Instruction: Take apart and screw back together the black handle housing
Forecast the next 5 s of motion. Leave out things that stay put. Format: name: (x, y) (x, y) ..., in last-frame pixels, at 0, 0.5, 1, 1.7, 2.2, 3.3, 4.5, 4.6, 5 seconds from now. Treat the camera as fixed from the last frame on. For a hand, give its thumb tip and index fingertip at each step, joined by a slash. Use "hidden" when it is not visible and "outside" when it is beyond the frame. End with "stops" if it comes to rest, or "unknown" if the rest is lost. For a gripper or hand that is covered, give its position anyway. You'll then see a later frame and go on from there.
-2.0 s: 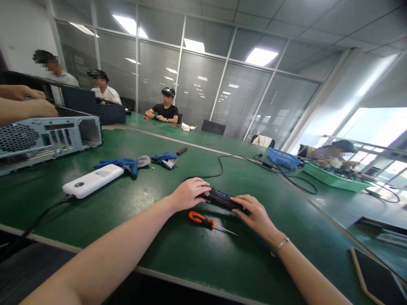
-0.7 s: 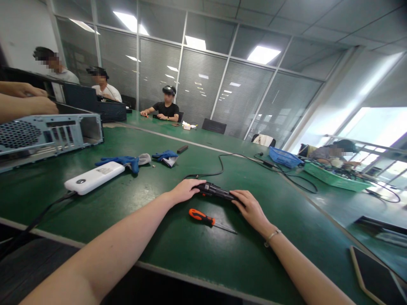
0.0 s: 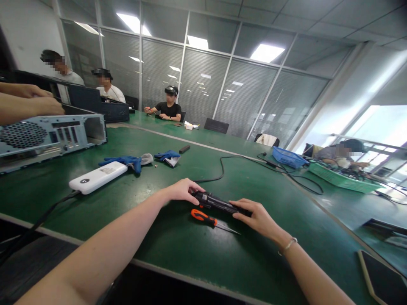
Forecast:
orange and black screwdriver: (212, 222) (212, 222) (210, 219) (223, 195) (214, 198) (221, 197) (222, 197) (225, 194) (225, 192)
black handle housing cover: (219, 202) (219, 200) (221, 200) (213, 197) (207, 195) (210, 199) (210, 199) (213, 200) (214, 201)
left hand: (199, 205)/(206, 192) (200, 205)/(204, 193) (201, 205)/(206, 188) (203, 205)/(207, 193) (203, 205)/(207, 193) (206, 209)/(209, 196) stops
right hand: (235, 213)/(229, 202) (233, 214)/(232, 207) (204, 228)/(200, 211) (222, 200)/(229, 185) (215, 203)/(214, 189) (220, 202)/(225, 186) (221, 201)/(227, 183) (223, 199)/(229, 181) (224, 197)/(231, 179)

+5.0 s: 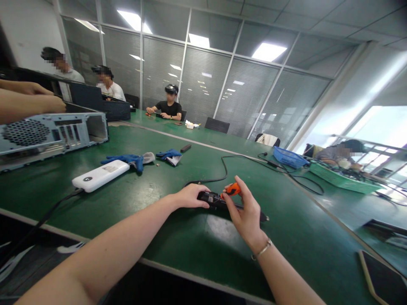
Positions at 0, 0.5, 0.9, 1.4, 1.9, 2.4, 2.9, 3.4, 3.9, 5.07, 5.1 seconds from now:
black corded electric screwdriver: (229, 208) (230, 209) (230, 209) (229, 208) (230, 210) (232, 209) (231, 209) (230, 209) (227, 209) (236, 214) (236, 214)
orange and black screwdriver: (228, 191) (232, 187) (230, 185) (229, 183) (230, 179) (233, 177) (231, 179) (229, 180) (226, 188) (203, 188) (203, 188)
black handle housing cover: (216, 200) (223, 204) (224, 204) (223, 203) (225, 205) (226, 204) (226, 204) (225, 204) (223, 204) hidden hidden
right hand: (227, 196)/(234, 178) (234, 191)/(246, 172) (233, 190)/(243, 171) (225, 187)/(235, 169) (229, 180)/(242, 163) (229, 180)/(242, 163) (229, 182)/(241, 165) (228, 184)/(240, 165) (226, 193)/(240, 179) (206, 194)/(203, 178) (206, 195)/(203, 178)

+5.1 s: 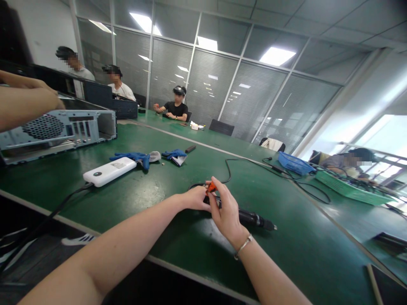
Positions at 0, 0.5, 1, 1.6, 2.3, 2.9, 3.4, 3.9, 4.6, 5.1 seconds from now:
black corded electric screwdriver: (241, 217) (242, 217) (242, 217) (241, 217) (242, 217) (240, 216) (239, 216) (240, 215) (264, 211) (296, 213)
orange and black screwdriver: (211, 189) (213, 189) (210, 192) (210, 191) (212, 191) (209, 195) (212, 218) (215, 241) stops
black handle housing cover: hidden hidden hidden hidden hidden hidden (228, 204) (233, 208) (255, 204) (285, 206)
right hand: (213, 196)/(212, 179) (212, 196)/(214, 179) (211, 196)/(210, 182) (211, 198)/(211, 181) (212, 198)/(212, 182) (211, 201)/(209, 185) (210, 223)/(201, 208) (220, 233)/(210, 220) (264, 217)/(260, 204) unknown

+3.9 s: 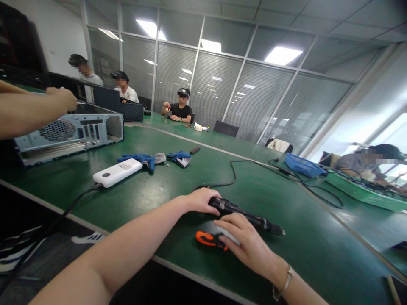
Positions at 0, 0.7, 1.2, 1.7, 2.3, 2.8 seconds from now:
black corded electric screwdriver: (245, 217) (270, 214) (305, 217) (332, 219) (340, 236) (340, 236)
black handle housing cover: (238, 210) (260, 206) (293, 209) (321, 212) (294, 208) (249, 203)
left hand: (218, 216)/(221, 201) (211, 189)/(208, 187) (194, 188)/(196, 192) (199, 184)/(198, 190) (202, 179)/(194, 184) (198, 167)/(186, 172)
right hand: (225, 235)/(215, 222) (270, 220)/(267, 206) unknown

